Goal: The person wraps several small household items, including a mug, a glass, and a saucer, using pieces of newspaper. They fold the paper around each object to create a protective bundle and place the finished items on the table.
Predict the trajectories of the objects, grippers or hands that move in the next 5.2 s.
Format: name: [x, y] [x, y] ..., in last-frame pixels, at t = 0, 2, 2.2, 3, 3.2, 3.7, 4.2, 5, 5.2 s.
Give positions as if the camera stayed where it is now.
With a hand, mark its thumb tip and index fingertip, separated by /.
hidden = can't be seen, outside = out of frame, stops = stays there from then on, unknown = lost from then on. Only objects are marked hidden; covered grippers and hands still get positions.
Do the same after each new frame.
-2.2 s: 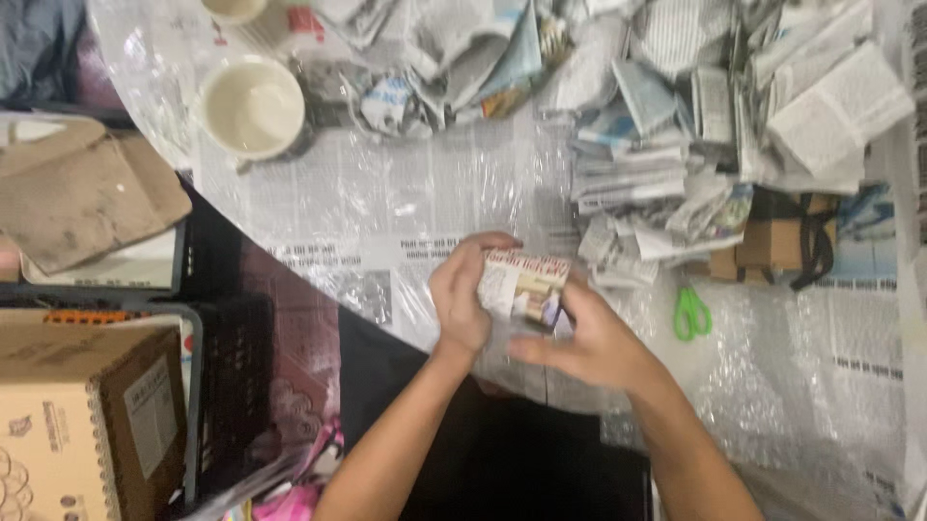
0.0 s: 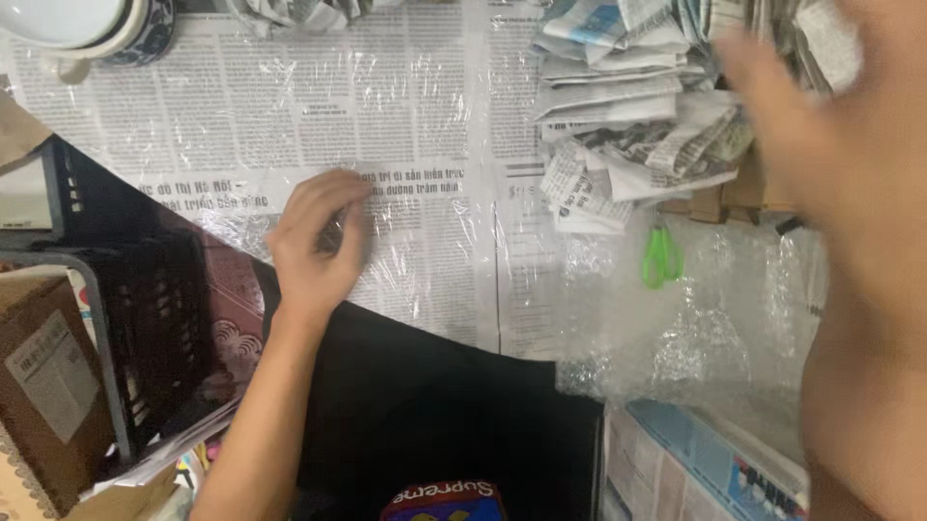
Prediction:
small white saucer: hidden hidden hidden [465, 359] [461, 395] [456, 434] stops
newspaper sheet with blue lettering: hidden [785, 199] [766, 217] [573, 285] [537, 313] [465, 364] [499, 344] [478, 373] [467, 377]
left hand: [359, 205]/[367, 188] [14, 48]/[13, 84] outside [434, 296]/[425, 285] [441, 308]/[424, 285] [446, 372]/[464, 361] [436, 365]/[459, 352] [444, 387]/[431, 381] [439, 383]/[420, 381]
right hand: [755, 57]/[760, 7] [804, 253]/[806, 259] [778, 269]/[783, 255] [597, 308]/[614, 285] [560, 342]/[566, 308] [471, 410]/[485, 360] [526, 354]/[526, 342] [536, 377]/[541, 359] [533, 383]/[540, 387]

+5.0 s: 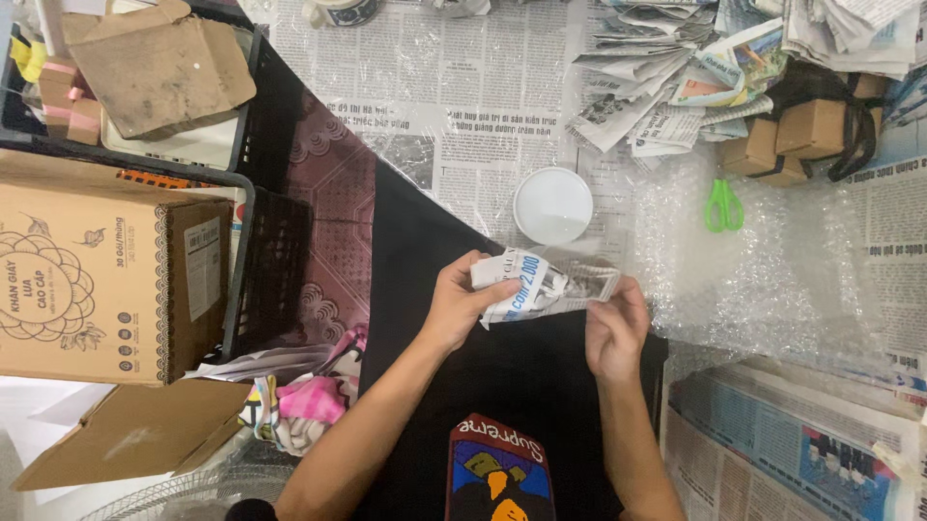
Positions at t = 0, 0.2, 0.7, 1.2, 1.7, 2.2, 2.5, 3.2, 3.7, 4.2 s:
small white saucer: [552, 205] [552, 205] [552, 205] [552, 205] [552, 205] [552, 205] [552, 205] [556, 201] [653, 232] [557, 237]
newspaper sheet with blue lettering: [543, 285] [532, 288] [525, 305] [521, 279] [526, 296] [522, 288] [537, 266] [487, 283] [502, 267] [527, 233]
left hand: [514, 285]/[503, 280] [509, 282]/[493, 280] [475, 262]/[483, 248] [502, 286]/[503, 277] [521, 317]/[526, 292] [508, 293]/[520, 285] [457, 226]/[461, 226] [447, 263]/[443, 239] [463, 246]/[465, 233] [479, 213]/[481, 204]
right hand: [593, 304]/[600, 284] [590, 310]/[597, 310] [616, 316]/[589, 307] [514, 339]/[540, 290] [541, 338]/[543, 320] [553, 316]/[551, 300] [637, 262]/[633, 254] [585, 203]/[593, 206] [670, 229]/[665, 222] [583, 226]/[577, 227]

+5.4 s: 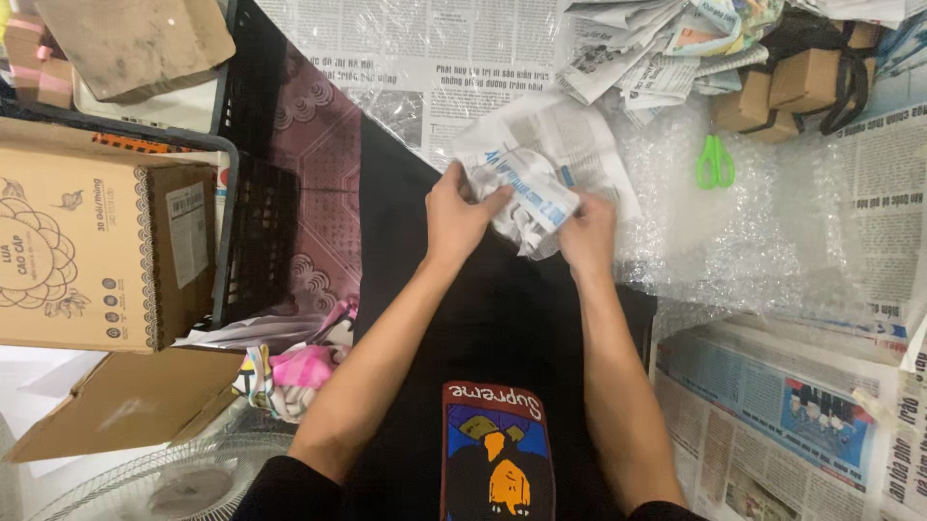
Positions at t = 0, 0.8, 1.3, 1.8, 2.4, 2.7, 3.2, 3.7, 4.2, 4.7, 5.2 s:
small white saucer: [524, 177] [494, 200] hidden hidden hidden hidden hidden hidden hidden hidden hidden
newspaper sheet with blue lettering: [543, 177] [523, 167] [525, 195] [543, 198] [550, 208] [566, 198] [530, 213] [515, 226] [506, 265] stops
left hand: [506, 193]/[480, 173] [495, 207]/[488, 183] [505, 224]/[506, 205] [506, 239]/[496, 184] [521, 251]/[503, 180] [532, 253]/[504, 186] [520, 233]/[520, 203] [507, 237]/[506, 193] [491, 270]/[499, 224] [496, 264]/[506, 235] [501, 272]/[511, 242]
right hand: [549, 201]/[548, 189] [536, 262]/[558, 218] [543, 227]/[550, 209] [543, 230]/[549, 214] [559, 239]/[585, 203] [570, 236]/[598, 204] [553, 238]/[570, 208] [533, 247]/[548, 203] [488, 335]/[490, 275] [494, 325]/[492, 291] [502, 320]/[501, 290]

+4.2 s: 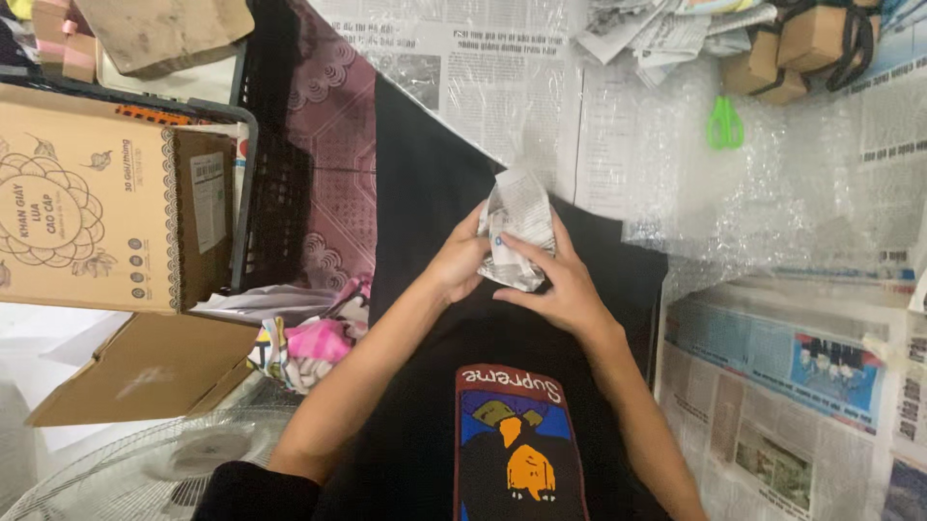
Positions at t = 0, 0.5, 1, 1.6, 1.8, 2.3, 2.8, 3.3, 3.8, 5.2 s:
newspaper sheet with blue lettering: [517, 232] [514, 228] [515, 235] [511, 253] [507, 255] [510, 246] [535, 194] [539, 157] [539, 162] [540, 165]
left hand: [503, 239]/[510, 195] [507, 231]/[518, 206] [513, 239]/[522, 212] [493, 209]/[513, 184] [495, 202]/[512, 174] [511, 236]/[522, 208] [536, 171]/[529, 136] [517, 122]/[533, 120] [514, 139]/[524, 140] [525, 133]/[540, 130]
right hand: [499, 298]/[502, 237] [506, 293]/[504, 257] [513, 288]/[513, 256] [512, 288]/[512, 259] [512, 282]/[505, 261] [515, 283]/[523, 259] [550, 173]/[551, 151] [562, 134]/[564, 106] [561, 139]/[556, 128] [553, 142]/[557, 127]

